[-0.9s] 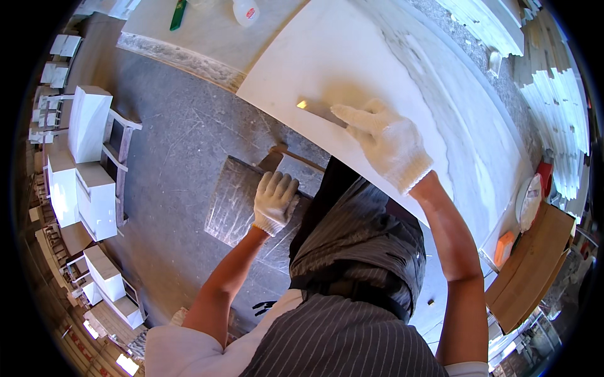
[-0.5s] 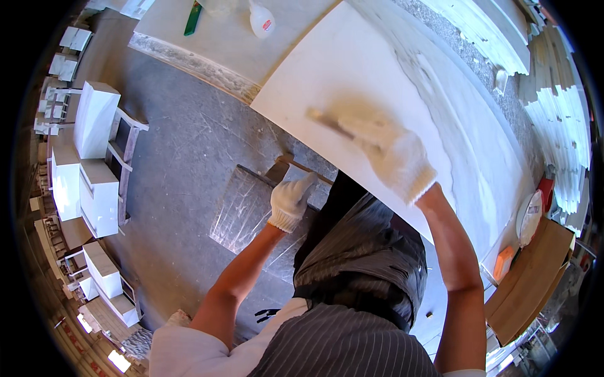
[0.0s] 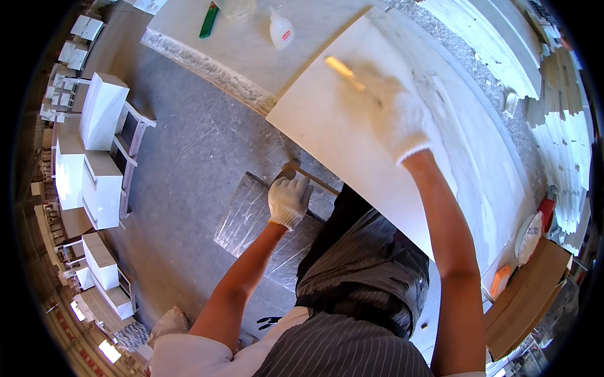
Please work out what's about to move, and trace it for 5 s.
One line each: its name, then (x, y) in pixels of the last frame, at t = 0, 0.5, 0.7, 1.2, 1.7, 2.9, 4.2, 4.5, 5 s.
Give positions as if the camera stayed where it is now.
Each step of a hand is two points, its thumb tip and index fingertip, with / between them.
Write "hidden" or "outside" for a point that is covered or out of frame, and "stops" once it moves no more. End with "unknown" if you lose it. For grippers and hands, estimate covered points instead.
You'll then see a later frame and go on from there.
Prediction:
flat metal scraper blade: (346, 74) (310, 98) (298, 118) (303, 136) (328, 137) (358, 188) (375, 285) (349, 289) (435, 210)
left hand: (310, 187)/(305, 183) (310, 187)/(305, 183) (309, 187)/(305, 183) (309, 186)/(305, 182) (309, 187)/(304, 183) (307, 185)/(303, 181) (353, 247)/(355, 237) (378, 244)/(382, 229) (372, 326)/(391, 313)
right hand: (366, 101)/(350, 78) (324, 124)/(316, 101) (317, 128)/(307, 112) (336, 140)/(314, 127) (369, 148)/(344, 126) (399, 204)/(375, 185) (394, 280)/(390, 275) (384, 261)/(390, 247) (441, 222)/(447, 215)

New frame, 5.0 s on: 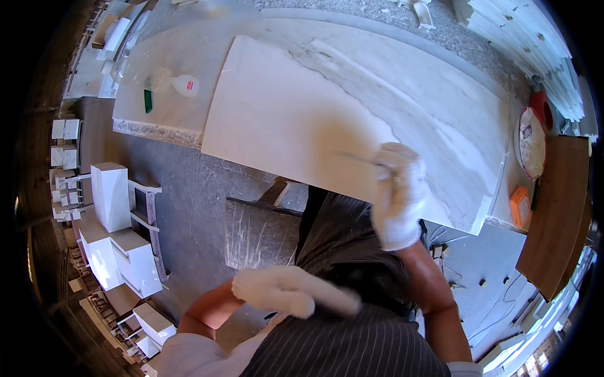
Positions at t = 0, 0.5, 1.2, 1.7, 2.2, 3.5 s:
flat metal scraper blade: (359, 158) (393, 167) (304, 205) (316, 198) (466, 171) (442, 152)
left hand: (312, 295)/(350, 282) (350, 133)/(343, 99) (241, 122)/(257, 108) (281, 124)/(294, 111) (406, 232)/(416, 219) (275, 31)/(264, 21)
right hand: (376, 168)/(372, 158) (395, 195)/(388, 186) (359, 203)/(348, 188) (350, 192)/(345, 183) (463, 187)/(457, 175) (448, 165)/(448, 155)

